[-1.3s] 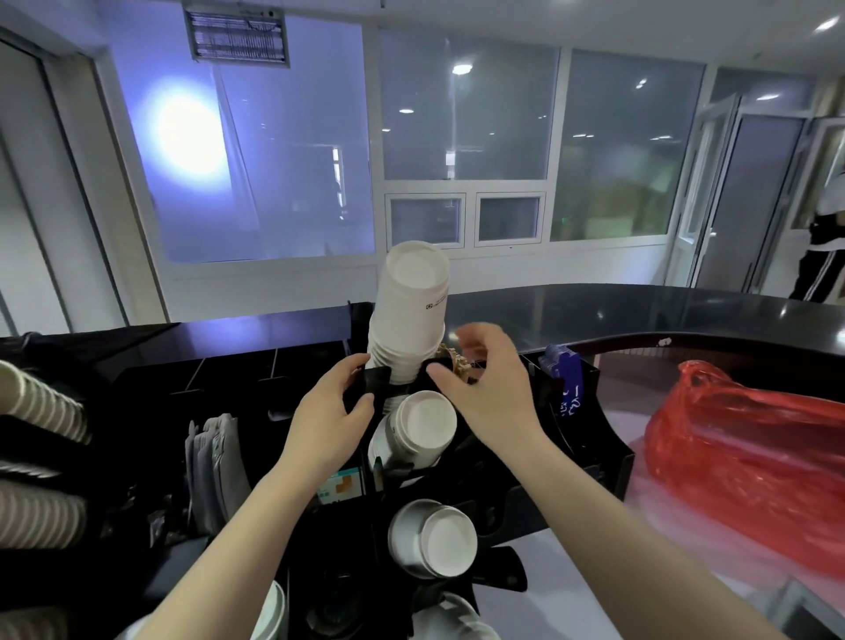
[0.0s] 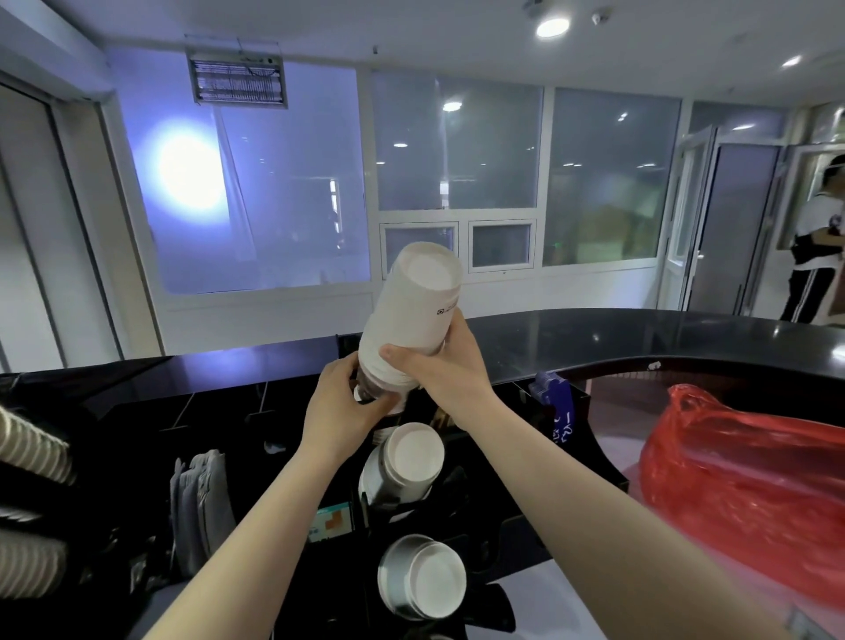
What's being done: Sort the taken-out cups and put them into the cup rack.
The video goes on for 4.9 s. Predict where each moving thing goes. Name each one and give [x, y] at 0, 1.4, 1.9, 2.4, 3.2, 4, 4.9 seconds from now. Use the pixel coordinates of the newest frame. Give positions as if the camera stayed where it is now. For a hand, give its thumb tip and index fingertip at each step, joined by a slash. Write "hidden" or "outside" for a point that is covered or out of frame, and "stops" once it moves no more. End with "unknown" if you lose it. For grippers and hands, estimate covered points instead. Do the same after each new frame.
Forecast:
stack of white paper cups: [411, 317] [476, 512] [438, 570] stops
stack of white paper cups: hidden [367, 366] [367, 366] [367, 366] [362, 356] [401, 340] [412, 333]
left hand: [400, 396]/[382, 356] [430, 604]/[405, 528] [388, 584]/[402, 566] [361, 552]/[379, 532] [304, 437]/[318, 417] [370, 391]/[358, 353] [371, 407]/[350, 341]
right hand: [381, 355]/[415, 311] [477, 540]/[490, 458] [436, 629]/[446, 521] [452, 523]/[462, 497] [336, 389]/[387, 350] [389, 347]/[409, 312] [391, 353]/[407, 314]

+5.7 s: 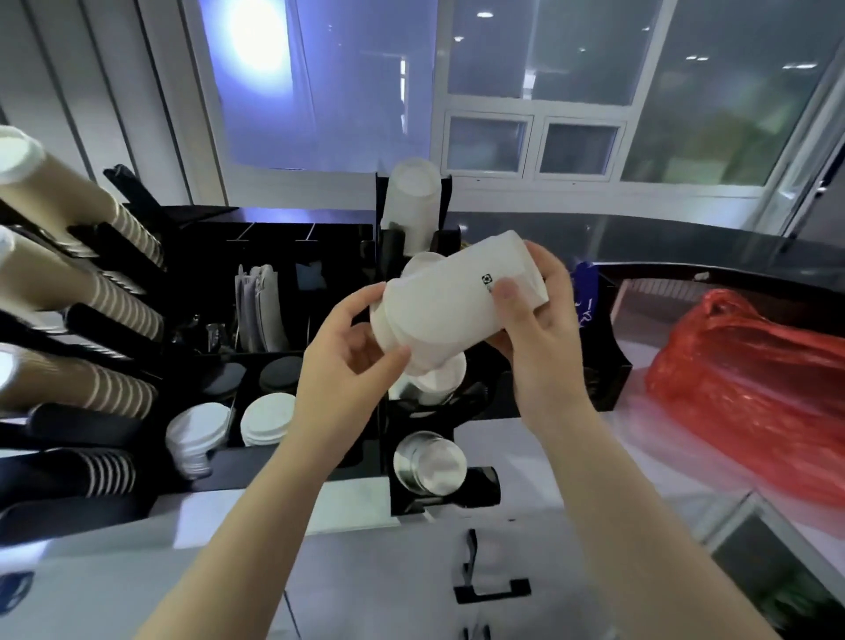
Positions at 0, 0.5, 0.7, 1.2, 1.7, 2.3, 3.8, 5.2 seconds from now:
stack of white paper cups: [458, 301] [457, 451] [437, 454] [432, 463] stops
stack of white paper cups: [412, 202] [412, 202] [412, 202] [412, 202] [412, 202] [409, 194] [421, 194] [499, 212]
left hand: [405, 352]/[394, 290] [332, 449]/[345, 421] [289, 483]/[306, 451] [266, 484]/[284, 456] [338, 366]/[354, 343] [390, 220]/[399, 186] [380, 226]/[393, 210] [415, 274]/[408, 215]
right hand: [492, 283]/[509, 246] [446, 456]/[496, 401] [416, 467]/[455, 407] [438, 485]/[449, 424] [483, 323]/[476, 309] [400, 226]/[416, 187] [406, 208]/[423, 187] [483, 220]/[518, 201]

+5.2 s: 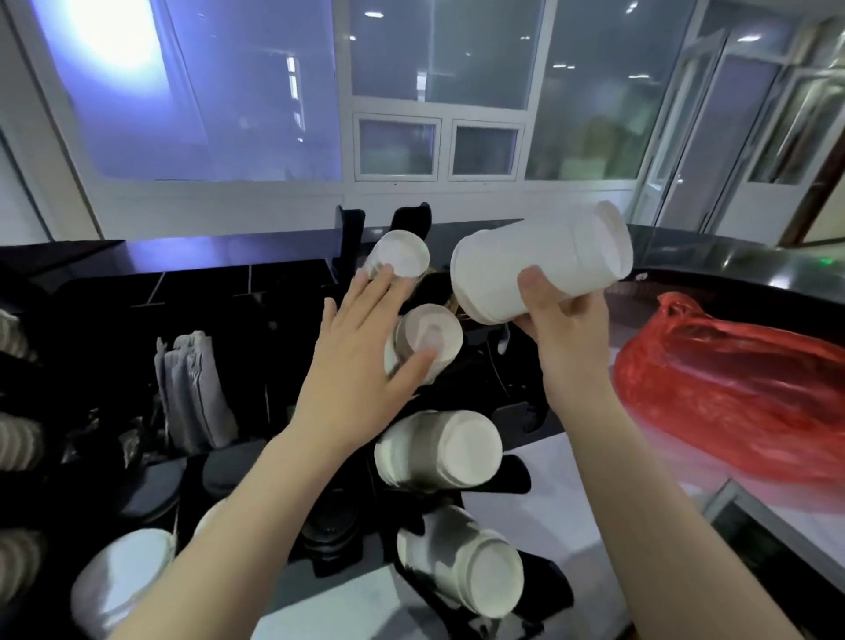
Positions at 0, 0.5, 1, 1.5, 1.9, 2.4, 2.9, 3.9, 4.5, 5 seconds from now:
stack of white paper cups: [539, 263] [646, 447] [630, 581] [554, 575] [484, 565] [486, 563] [479, 567] stops
left hand: [432, 342]/[409, 266] [496, 549]/[471, 467] outside/[459, 569] outside/[418, 573] outside/[416, 585] outside/[481, 557] [447, 617]/[424, 521] outside outside outside
right hand: [519, 273]/[543, 241] [633, 496]/[633, 408] [623, 627]/[650, 517] [531, 622]/[588, 522] [486, 618]/[497, 509] [495, 573]/[486, 518] [468, 534]/[460, 454] outside outside outside/[224, 637]

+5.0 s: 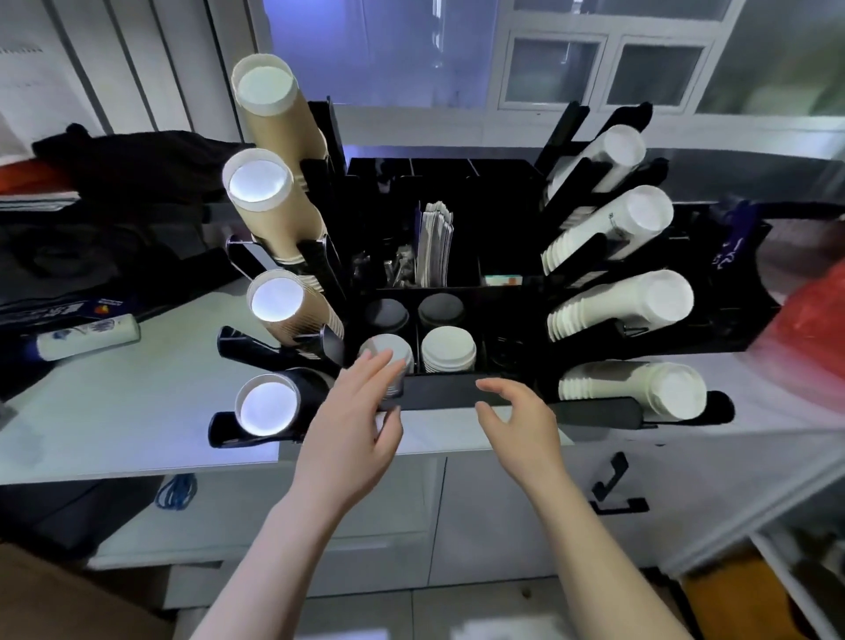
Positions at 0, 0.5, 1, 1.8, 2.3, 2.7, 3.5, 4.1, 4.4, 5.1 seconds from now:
white plastic cup lid: [449, 344] [449, 344] [449, 344] [443, 344] [389, 326] [374, 357] [379, 351] [379, 351] hidden hidden
left hand: [389, 409]/[402, 358] [514, 445]/[521, 396] [436, 429]/[431, 388] [420, 395]/[393, 347] [407, 419]/[385, 371] [404, 436]/[388, 386] [492, 346]/[477, 276] outside outside [682, 318]/[660, 282]
right hand: [479, 403]/[474, 381] [571, 444]/[559, 420] [491, 396]/[483, 375] [429, 356]/[443, 320] [378, 347]/[386, 311] [368, 375]/[371, 338] [540, 286]/[523, 264] outside outside [751, 319]/[732, 297]

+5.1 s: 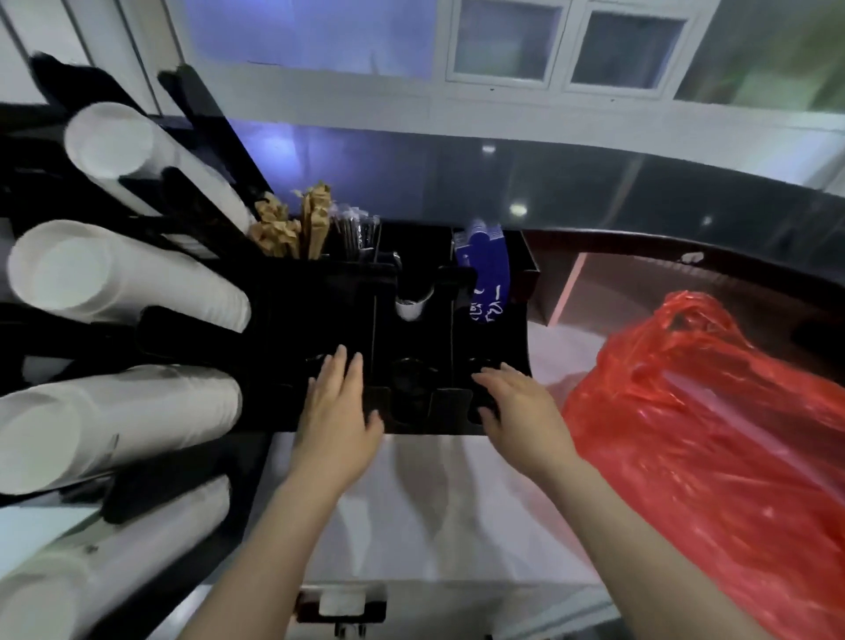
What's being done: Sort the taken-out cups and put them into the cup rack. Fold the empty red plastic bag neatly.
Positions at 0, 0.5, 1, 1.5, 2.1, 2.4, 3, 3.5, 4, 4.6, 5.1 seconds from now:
red plastic bag: [720, 449] [720, 449] [720, 449] [720, 449] [720, 449] [720, 449] [720, 449] [752, 478] outside [837, 516] outside
left hand: [370, 402]/[352, 345] [339, 410]/[333, 356] [343, 409]/[338, 363] [351, 404]/[347, 349] [416, 438]/[425, 383] [445, 463]/[457, 412] [568, 489]/[587, 437] [664, 490]/[670, 407] [761, 615]/[823, 594] [625, 487]/[649, 469] [714, 529]/[739, 538]
right hand: [484, 407]/[473, 370] [475, 409]/[470, 407] [419, 403]/[399, 366] [408, 411]/[397, 366] [518, 453]/[501, 422] [688, 545]/[705, 504] outside/[822, 619] [835, 615]/outside [822, 579]/outside outside outside

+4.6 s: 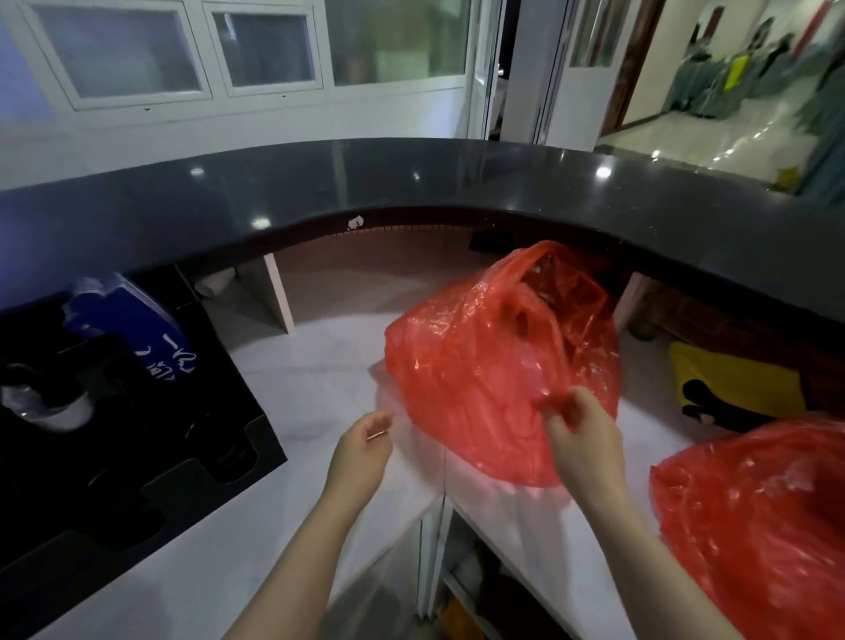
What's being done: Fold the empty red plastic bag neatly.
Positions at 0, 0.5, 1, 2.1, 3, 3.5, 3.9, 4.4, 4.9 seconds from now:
red plastic bag: [504, 366] [569, 416] [507, 345] [508, 347] [477, 376] [474, 390] [465, 394] [475, 399] [467, 375]
left hand: [384, 440]/[395, 412] [454, 424]/[468, 420] [367, 350]/[354, 321] [355, 386]/[367, 369] [371, 441]/[373, 406] [378, 469]/[369, 428] [368, 455]/[367, 421] [369, 321]/[372, 302] [401, 315]/[401, 309]
right hand: [546, 406]/[540, 403] [707, 506]/[690, 466] [665, 417]/[659, 441] [684, 427]/[714, 424] [577, 516]/[574, 484] [585, 509]/[594, 477] [554, 479]/[560, 460] [609, 337]/[604, 324] [529, 337]/[528, 313]

